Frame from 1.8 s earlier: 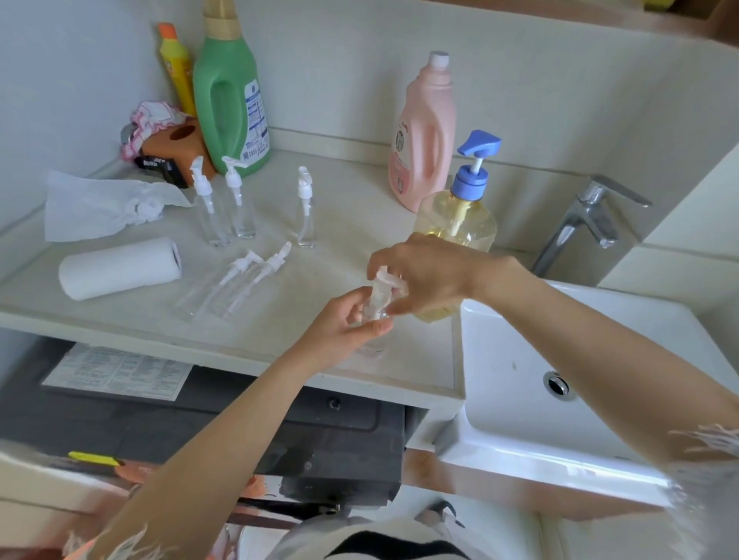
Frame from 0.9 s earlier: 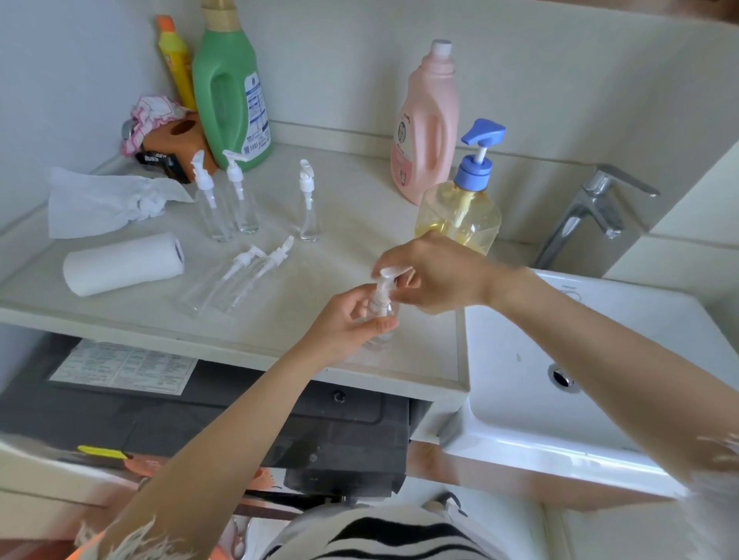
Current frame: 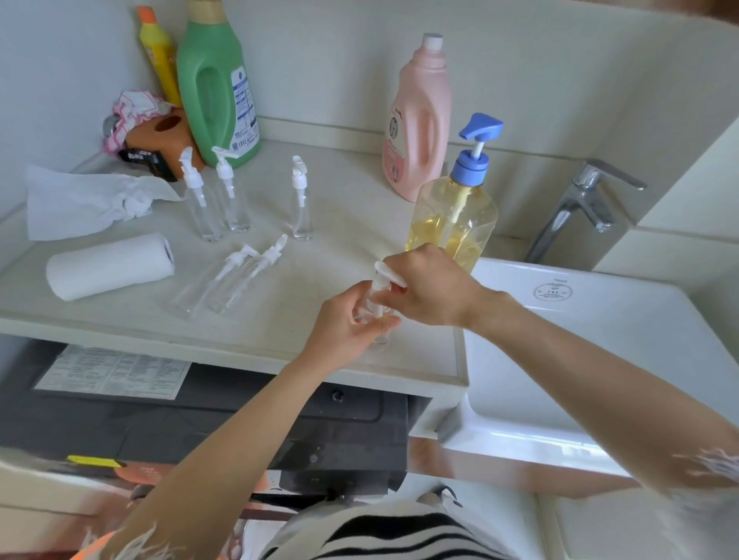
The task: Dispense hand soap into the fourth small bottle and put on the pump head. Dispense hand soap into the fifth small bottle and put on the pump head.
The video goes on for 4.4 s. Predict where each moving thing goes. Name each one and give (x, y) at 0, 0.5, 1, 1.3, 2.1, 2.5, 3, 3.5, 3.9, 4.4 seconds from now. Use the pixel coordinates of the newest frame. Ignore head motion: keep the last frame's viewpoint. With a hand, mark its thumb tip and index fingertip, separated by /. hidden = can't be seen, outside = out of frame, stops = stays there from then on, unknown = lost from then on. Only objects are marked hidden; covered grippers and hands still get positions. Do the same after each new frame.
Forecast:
small clear bottle with white pump: (375, 307) (306, 209) (263, 213) stops
small clear bottle: (200, 290) (200, 290) (201, 280) (196, 248) (309, 285) (302, 298) (303, 306) (290, 309) (269, 307) (269, 266)
white pump head with tube: (237, 260) (233, 258) (229, 256) (223, 218) (352, 265) (344, 277) (342, 291) (338, 294) (344, 284) (359, 305)
left hand: (400, 315)/(387, 304) (311, 251)/(292, 220) (214, 288)/(204, 262) (209, 260)/(197, 235) (333, 296)/(323, 267) (327, 311)/(319, 282) (323, 321)/(315, 292) (306, 323)/(300, 290) (286, 321)/(279, 290) (291, 274)/(277, 252)
right hand: (375, 292)/(396, 292) (296, 177)/(319, 192) (257, 184)/(270, 187) (245, 185)/(240, 153) (335, 247)/(348, 272) (343, 282)/(343, 287) (328, 283)/(322, 283) (330, 304)/(331, 296) (339, 293)/(341, 277) (349, 298)/(367, 297)

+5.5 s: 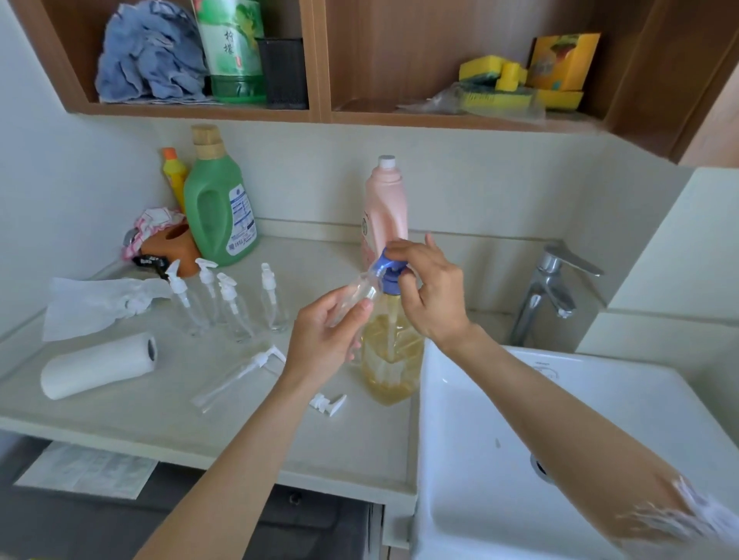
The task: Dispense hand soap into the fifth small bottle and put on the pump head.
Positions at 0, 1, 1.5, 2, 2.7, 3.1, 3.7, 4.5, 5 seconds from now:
small clear bottle: (352, 303) (355, 311) (350, 298) (349, 315) (351, 324) (359, 318) (397, 325) (440, 296) (440, 289)
left hand: (367, 299)/(371, 296) (369, 294)/(369, 291) (370, 278)/(368, 275) (365, 285)/(369, 288) (364, 290)/(374, 299) (377, 288)/(385, 279) (366, 214)/(377, 214) (408, 247)/(439, 248) (409, 229)/(425, 220)
right hand: (413, 269)/(389, 257) (407, 277)/(385, 267) (413, 245)/(384, 247) (398, 273)/(381, 267) (408, 277)/(384, 266) (423, 273)/(418, 243) (379, 330)/(385, 327) (429, 310)/(434, 299) (430, 301)/(436, 287)

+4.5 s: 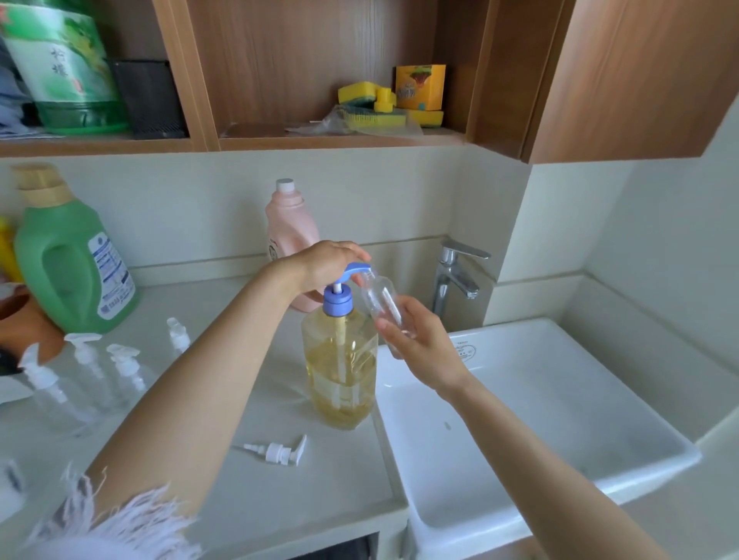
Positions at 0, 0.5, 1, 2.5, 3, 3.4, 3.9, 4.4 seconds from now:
small clear bottle: (383, 306) (382, 299) (382, 308) (386, 308) (395, 317) (391, 317) (390, 326) (386, 331)
yellow soap dispenser with blue pump: (341, 358) (344, 361) (352, 369) (343, 362) stops
left hand: (340, 265)/(367, 261) (342, 247)/(353, 236) (337, 300)/(350, 275) (328, 273)/(339, 269) (329, 286)/(343, 283) (326, 274)/(342, 268) (321, 281)/(345, 271) (324, 285)/(346, 282)
right hand: (377, 322)/(378, 310) (376, 313)/(377, 298) (372, 319)/(376, 300) (370, 314)/(375, 294) (376, 322)/(382, 301) (374, 318)/(375, 305) stops

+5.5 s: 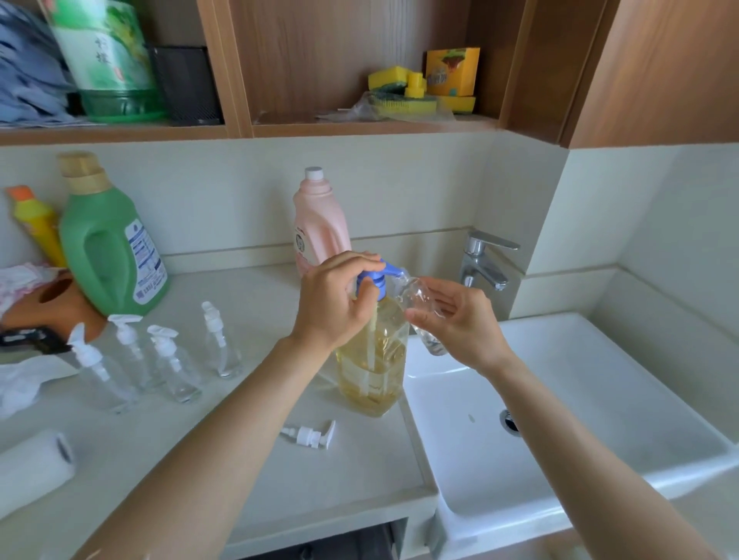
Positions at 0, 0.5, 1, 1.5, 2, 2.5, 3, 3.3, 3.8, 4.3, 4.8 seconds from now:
yellow soap dispenser with blue pump: (373, 350) (375, 348) (379, 354) (385, 350) (385, 351) (384, 350) (386, 351) (385, 350) (386, 358) stops
left hand: (364, 273)/(382, 264) (357, 272)/(377, 261) (366, 276)/(383, 252) (365, 275)/(378, 264) (362, 256)/(377, 247) (360, 275)/(375, 267) (366, 253)/(378, 253) (363, 265)/(375, 264) (367, 248)/(377, 252) (352, 279)/(371, 269) (370, 255)/(379, 252)
right hand: (404, 312)/(413, 282) (396, 312)/(408, 282) (395, 306)/(406, 271) (394, 310)/(402, 281) (392, 298)/(405, 266) (400, 310)/(409, 275) (396, 300)/(409, 269) (399, 304)/(408, 273) (397, 299)/(405, 266) (396, 311)/(404, 279) (397, 297)/(405, 267)

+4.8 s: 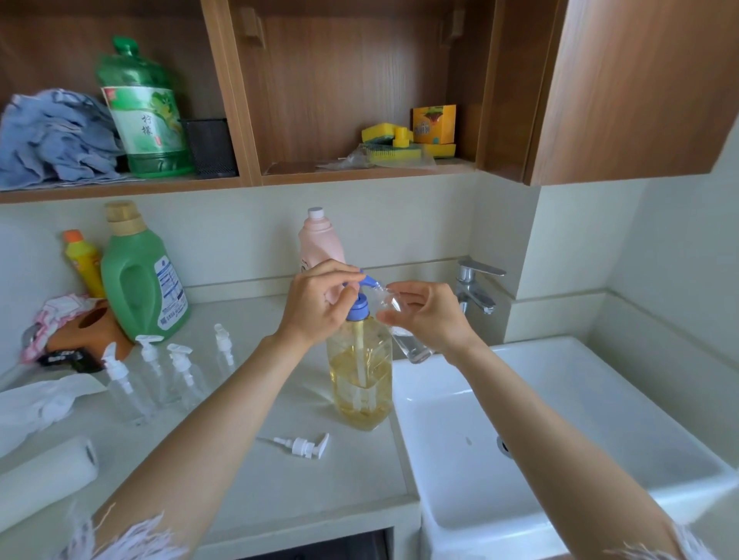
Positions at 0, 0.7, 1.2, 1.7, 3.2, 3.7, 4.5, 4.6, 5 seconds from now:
small clear bottle: (403, 327) (402, 331) (400, 341) (399, 333) (503, 296) (465, 295) (389, 320) (389, 321) (398, 330)
yellow soap dispenser with blue pump: (360, 365) (356, 368) (352, 366) (359, 365) (427, 394) (427, 394) (386, 373) stops
left hand: (351, 279)/(361, 276) (354, 278)/(365, 275) (359, 311)/(365, 293) (355, 290)/(365, 280) (525, 355)/(525, 334) (432, 339)/(417, 315) (337, 301)/(358, 274) (335, 303)/(358, 276) (339, 312)/(362, 283)
right hand: (377, 315)/(385, 289) (376, 316)/(387, 292) (376, 327)/(391, 302) (374, 318)/(386, 294) (504, 270)/(467, 275) (448, 296)/(459, 318) (382, 326)/(404, 335) (382, 327)/(405, 341) (389, 331)/(395, 337)

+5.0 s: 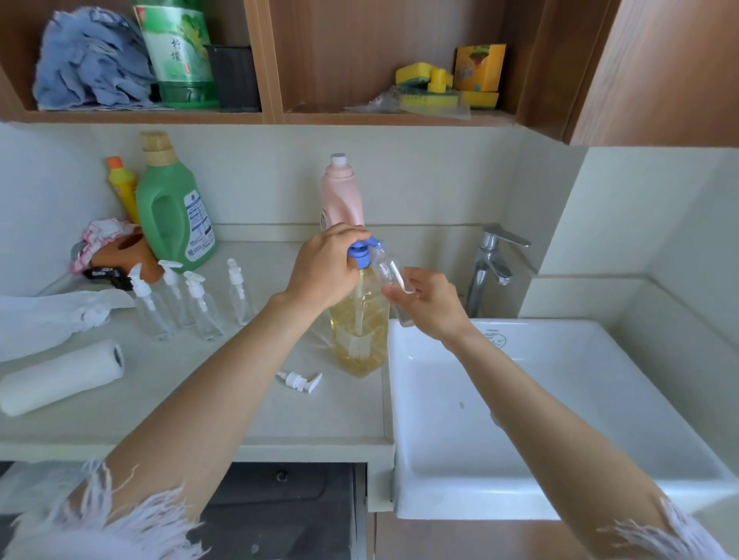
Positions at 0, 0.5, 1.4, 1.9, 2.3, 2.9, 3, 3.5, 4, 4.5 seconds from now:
small clear bottle: (394, 285) (392, 276) (401, 268) (394, 265) (398, 276) (395, 271) (396, 272) (399, 280) stops
yellow soap dispenser with blue pump: (359, 316) (360, 322) (365, 322) (365, 322) (360, 318) (364, 333) (363, 331) (366, 334) (365, 332) (359, 336)
left hand: (336, 259)/(364, 234) (334, 241)/(360, 223) (335, 255)/(360, 234) (347, 242)/(362, 225) (337, 269)/(360, 241) (357, 249)/(363, 228) (364, 249)/(363, 230) (363, 244)/(368, 239) stops
right hand: (384, 285)/(391, 292) (381, 276)/(387, 287) (388, 274)/(394, 262) (384, 277)/(394, 259) (386, 283)/(391, 267) (382, 272)/(390, 257) (381, 273)/(390, 256) (386, 280)/(392, 262) (382, 277)/(388, 261) (386, 283)/(386, 268)

